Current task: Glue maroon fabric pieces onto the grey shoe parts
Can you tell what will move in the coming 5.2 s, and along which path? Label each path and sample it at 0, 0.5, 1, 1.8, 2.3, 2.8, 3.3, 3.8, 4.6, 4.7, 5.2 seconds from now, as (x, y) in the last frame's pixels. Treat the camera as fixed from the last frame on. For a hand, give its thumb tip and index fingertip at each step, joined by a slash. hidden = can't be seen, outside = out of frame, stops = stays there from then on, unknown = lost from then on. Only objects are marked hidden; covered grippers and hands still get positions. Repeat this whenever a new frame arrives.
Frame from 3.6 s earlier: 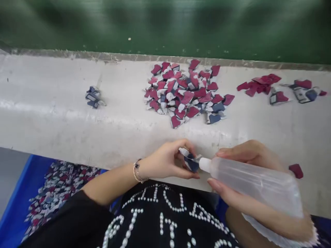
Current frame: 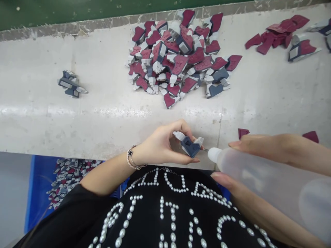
translucent glue bottle: hidden hidden (322, 135) (216, 107) (212, 112) stops
grey and navy shoe part: (189, 145) (190, 148) (186, 142) (187, 139) (190, 139) (192, 144) (187, 140) (188, 139) (194, 145) (195, 146) (199, 157)
maroon fabric piece: (243, 133) (243, 133) (243, 133) (243, 133) (243, 132) (246, 137) (219, 163) (196, 151) (196, 149) (197, 150) (202, 162)
left hand: (196, 166)/(191, 141) (196, 169)/(192, 145) (194, 168)/(188, 139) (197, 158)/(186, 137) (198, 156)/(189, 137) (200, 162)/(192, 143) (195, 151)/(187, 138) (193, 149)/(187, 139) (203, 158)/(195, 146) (203, 159)/(196, 147) (207, 172)/(198, 160)

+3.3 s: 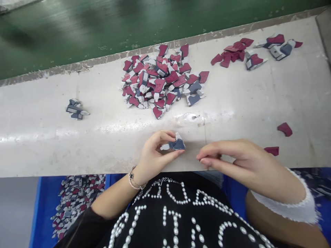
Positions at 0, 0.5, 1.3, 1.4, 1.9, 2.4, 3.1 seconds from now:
grey and navy shoe part: (175, 144) (176, 143) (180, 147) (181, 148) (183, 157) (183, 156) (180, 163)
maroon fabric piece: (201, 160) (181, 152) (183, 151) (183, 151) (186, 161) (185, 161) hidden
left hand: (183, 153)/(175, 142) (181, 151)/(174, 143) (189, 158)/(180, 148) (190, 159)/(180, 149) (192, 169)/(181, 159) (190, 166)/(178, 160) (190, 171)/(184, 164)
right hand: (201, 158)/(199, 163) (185, 152)/(180, 153) (185, 150)/(192, 152) (185, 151)/(194, 152) (189, 151)/(185, 155) (189, 153)/(186, 159) (200, 166)/(179, 159)

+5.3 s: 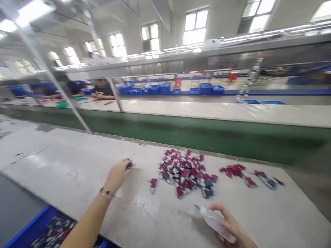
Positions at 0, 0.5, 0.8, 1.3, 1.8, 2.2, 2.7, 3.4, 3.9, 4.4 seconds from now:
translucent glue bottle: (217, 223) outside (235, 239) (228, 244) (221, 244) outside (221, 247) outside outside (247, 236)
grey and navy shoe part: (129, 165) (193, 235) (198, 239) (198, 247) outside outside outside (197, 245) outside (188, 233)
left hand: (129, 169)/(131, 166) outside/(194, 232) outside/(199, 237) outside/(200, 243) outside/(202, 244) outside/(202, 245) outside/(202, 245) outside/(198, 240) outside/(199, 244) outside/(188, 229)
right hand: (219, 219)/(208, 211) outside outside/(221, 239) outside/(215, 236) outside/(212, 242) outside/(206, 240) outside/(207, 240) outside outside (237, 230)/(235, 223)

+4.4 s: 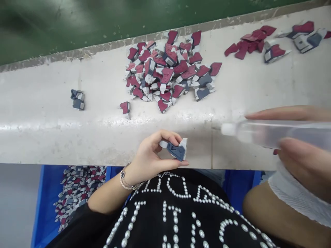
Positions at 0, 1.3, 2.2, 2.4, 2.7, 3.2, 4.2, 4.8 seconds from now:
translucent glue bottle: (279, 134) (209, 115) stops
grey and navy shoe part: (176, 149) (190, 148) (187, 145) (184, 143) (185, 142) (186, 144) (189, 150) (191, 153)
maroon fabric piece: (277, 152) (277, 148) (222, 179) (207, 167) (205, 174) (192, 152) (191, 154) (194, 159)
left hand: (186, 167)/(176, 147) (197, 161)/(190, 146) (194, 158)/(184, 144) (192, 153)/(182, 143) (192, 151)/(182, 142) (194, 154)/(184, 144) (197, 166)/(188, 153) (199, 169)/(190, 157)
right hand: (258, 131)/(250, 120) (271, 149)/(276, 146) (220, 183)/(214, 177) (208, 167)/(196, 155) (201, 164)/(200, 169) (197, 150)/(195, 151) (196, 151)/(198, 147) (199, 150)/(199, 158)

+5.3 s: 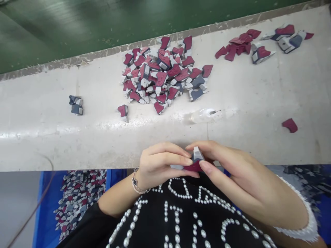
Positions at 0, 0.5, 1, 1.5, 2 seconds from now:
grey and navy shoe part: (193, 158) (196, 162) (193, 159) (186, 161) (190, 165)
left hand: (199, 181)/(189, 162) (200, 187)/(191, 167) (196, 179)/(188, 164) (192, 167)/(183, 159) (194, 171)/(189, 163)
right hand: (200, 161)/(199, 166) (201, 164)/(200, 172) (196, 162)/(195, 167) (204, 164)/(182, 156) (202, 168)/(181, 159)

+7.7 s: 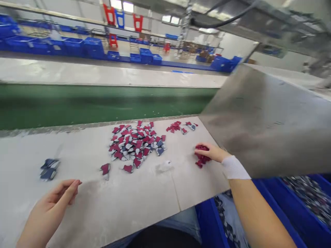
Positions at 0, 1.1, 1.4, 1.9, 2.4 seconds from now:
bunch of maroon fabric pieces: (202, 154) (193, 162) (192, 160) (200, 155) (203, 152)
left hand: (76, 185)/(74, 190) (63, 163)/(57, 159) (64, 165)/(58, 160) (67, 166)/(60, 163) (71, 168)/(68, 163)
right hand: (196, 150)/(197, 148) (184, 143)/(186, 134) (180, 149)/(180, 139) (182, 168)/(179, 153) (179, 156)/(173, 148)

